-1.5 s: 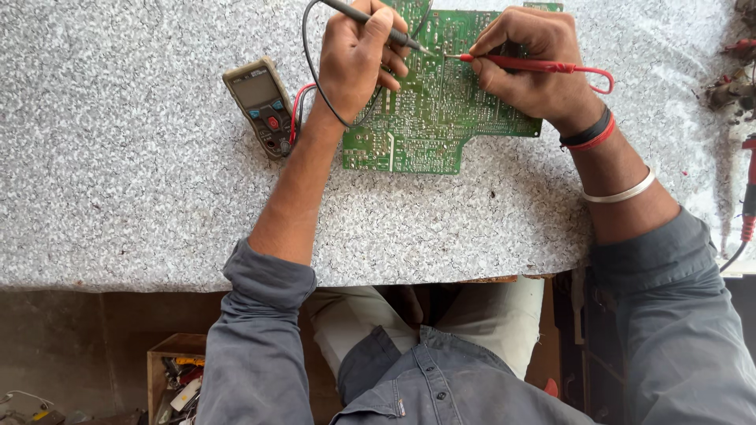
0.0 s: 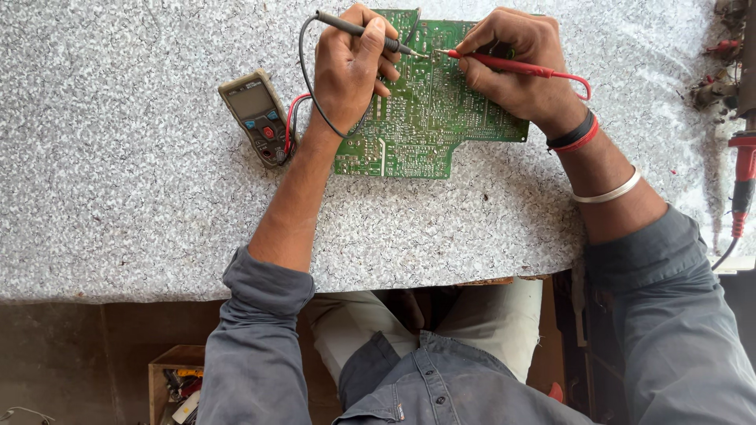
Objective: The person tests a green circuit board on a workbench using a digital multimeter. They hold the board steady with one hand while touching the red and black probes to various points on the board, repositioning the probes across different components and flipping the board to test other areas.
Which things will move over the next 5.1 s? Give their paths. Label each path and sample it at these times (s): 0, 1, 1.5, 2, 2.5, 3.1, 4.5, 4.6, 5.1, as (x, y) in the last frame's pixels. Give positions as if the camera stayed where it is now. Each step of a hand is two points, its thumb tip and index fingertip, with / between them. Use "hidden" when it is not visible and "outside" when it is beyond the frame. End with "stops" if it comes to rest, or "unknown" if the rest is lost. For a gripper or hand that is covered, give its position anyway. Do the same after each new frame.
red multimeter probe: (499, 63) (503, 63) (503, 60) (531, 53) (537, 56) (543, 41) (524, 41) (520, 42) (505, 61)
left hand: (378, 23)/(390, 40) (378, 22)/(401, 39) (377, 22)/(399, 39) (380, 21)/(401, 38) (378, 21)/(400, 38) (378, 22)/(400, 38) (393, 26)/(401, 38) (400, 30)/(401, 37) (408, 42)/(404, 40)
right hand: (464, 60)/(468, 60) (465, 63)/(475, 61) (471, 54)/(476, 57) (505, 41)/(490, 52) (511, 43)/(496, 57) (525, 11)/(498, 48) (486, 13)/(489, 27) (479, 16)/(486, 21) (465, 36)/outside

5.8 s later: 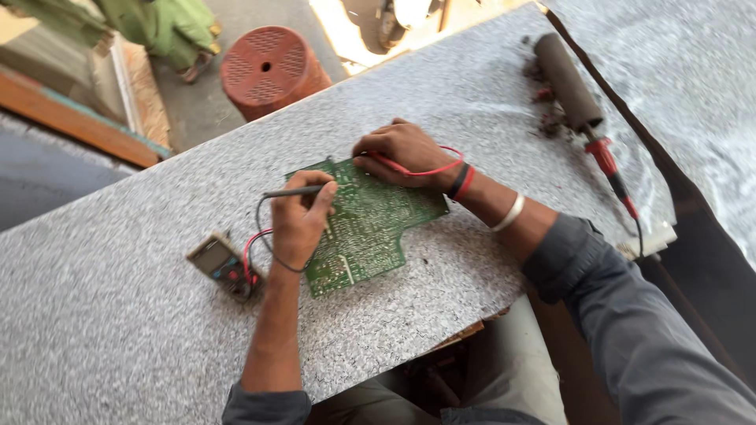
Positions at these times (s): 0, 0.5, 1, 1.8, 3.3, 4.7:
red multimeter probe: (386, 162) (386, 159) (387, 159) (405, 136) (438, 102) (409, 123)
right hand: (358, 163)/(359, 159) (356, 162)/(355, 156) (355, 158)/(353, 153) (373, 137)/(369, 140) (402, 92)/(392, 108) (385, 106)/(373, 134)

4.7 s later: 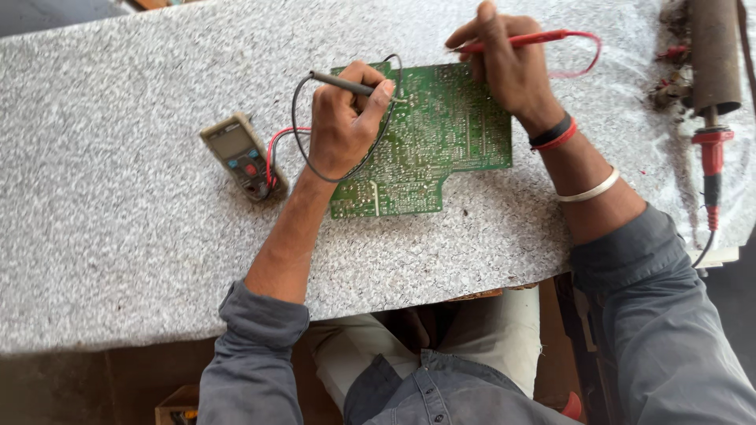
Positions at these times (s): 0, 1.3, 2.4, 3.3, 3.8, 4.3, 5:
black multimeter probe: (354, 87) (335, 78) (373, 106) (378, 101) (371, 94) (379, 96) (381, 98)
red multimeter probe: (508, 42) (522, 48) (504, 71) (498, 72) stops
left hand: (389, 83)/(382, 97) (372, 71)/(375, 71) (396, 114)/(417, 110) (405, 108)/(417, 98) (400, 100)/(410, 84) (408, 96)/(411, 84) (412, 100)/(415, 87)
right hand: (493, 9)/(453, 46) (472, 58)/(467, 63) (463, 80)/(458, 83) (456, 76)/(456, 77) (456, 78)/(457, 78) (455, 73)/(453, 76) (457, 70)/(459, 74)

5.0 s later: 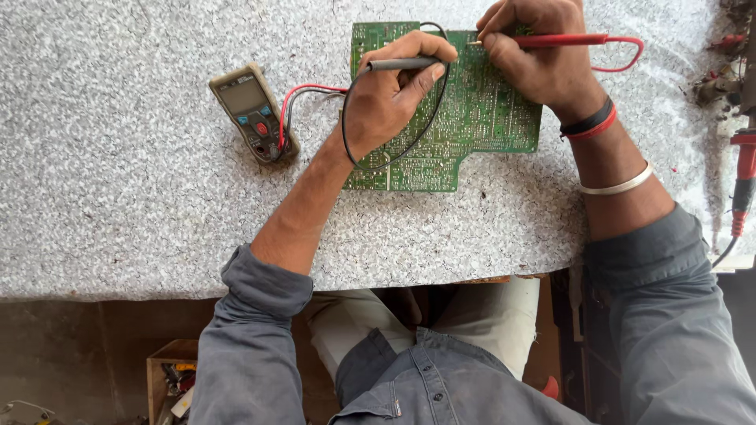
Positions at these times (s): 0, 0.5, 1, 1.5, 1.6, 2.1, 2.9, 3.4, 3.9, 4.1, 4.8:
black multimeter probe: (411, 63) (415, 64) (415, 66) (408, 62) (408, 63) (394, 41) (391, 57) (322, 26) (364, 68) (381, 86) (353, 58)
red multimeter probe: (541, 40) (547, 41) (543, 45) (582, 18) (575, 21) (535, 64) (504, 94) (499, 62) (506, 63) (525, 60) (493, 87)
left hand: (444, 69)/(450, 54) (449, 68)/(456, 54) (450, 76)/(454, 60) (444, 71)/(449, 60) (443, 72)/(448, 60) (426, 48)/(432, 45) (435, 66)/(434, 52) (376, 15)/(382, 15) outside/(326, 24) (391, 87)/(420, 88) (387, 42)/(421, 31)
right hand: (497, 39)/(498, 44) (498, 49)/(498, 52) (496, 50)/(495, 52) (540, 10)/(529, 36) (543, 7)/(534, 42) (478, 48)/(479, 28) (449, 64)/(465, 60) (456, 63)/(450, 28) (461, 49)/(465, 37) (473, 38)/(478, 31) (446, 77)/(450, 72)

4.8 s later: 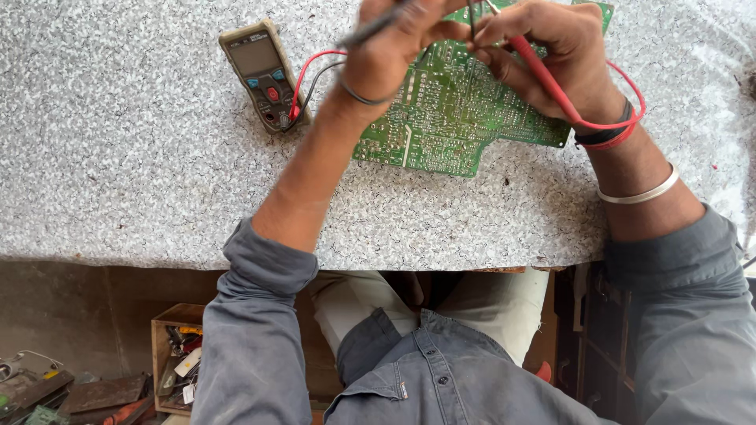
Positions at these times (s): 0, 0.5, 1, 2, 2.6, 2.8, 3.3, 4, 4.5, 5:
black multimeter probe: (384, 21) (363, 17) (388, 34) (386, 36) (371, 41) (353, 37) (358, 24) (365, 7) (387, 22) (382, 20)
red multimeter probe: (535, 65) (562, 50) (539, 44) (522, 58) (523, 60) (524, 59) (525, 58) (537, 51) (530, 53) (530, 52)
left hand: (425, 4)/outside outside/(417, 13) (438, 13)/(446, 23) (435, 20)/(449, 32) (433, 38)/(446, 44) (420, 42)/(439, 42) unknown
right hand: (484, 50)/(489, 44) (540, 28)/(488, 26) (493, 46)/(494, 36) (473, 64)/(478, 54) (469, 61)/(479, 53) (471, 62)/(481, 54) (473, 57)/(482, 50) (481, 53)/(488, 52) (474, 57)/(482, 50) (481, 59)/(484, 50)

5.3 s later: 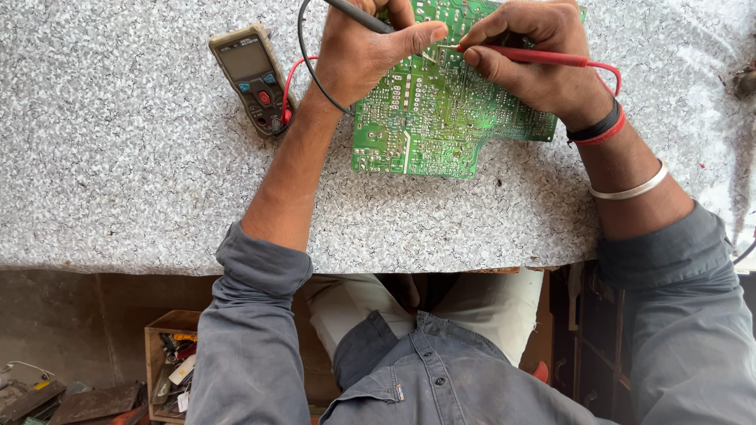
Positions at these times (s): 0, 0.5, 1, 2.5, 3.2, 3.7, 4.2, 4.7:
black multimeter probe: (371, 21) (372, 21) (373, 20) (374, 20) (374, 23) (376, 22) (377, 28) (356, 34)
left hand: (439, 32)/(410, 41) (441, 31)/(410, 42) (441, 28)/(410, 42) (439, 25)/(407, 40) (439, 28)/(399, 36) (439, 21)/(403, 37) (439, 18)/(400, 39) (375, 7)/outside
right hand: (467, 62)/(475, 52) (468, 60)/(474, 52) (467, 61)/(475, 52) (476, 43)/(481, 38) (471, 50)/(472, 35) (469, 47)/(469, 35) (471, 51)/(470, 37) (478, 43)/(479, 6)

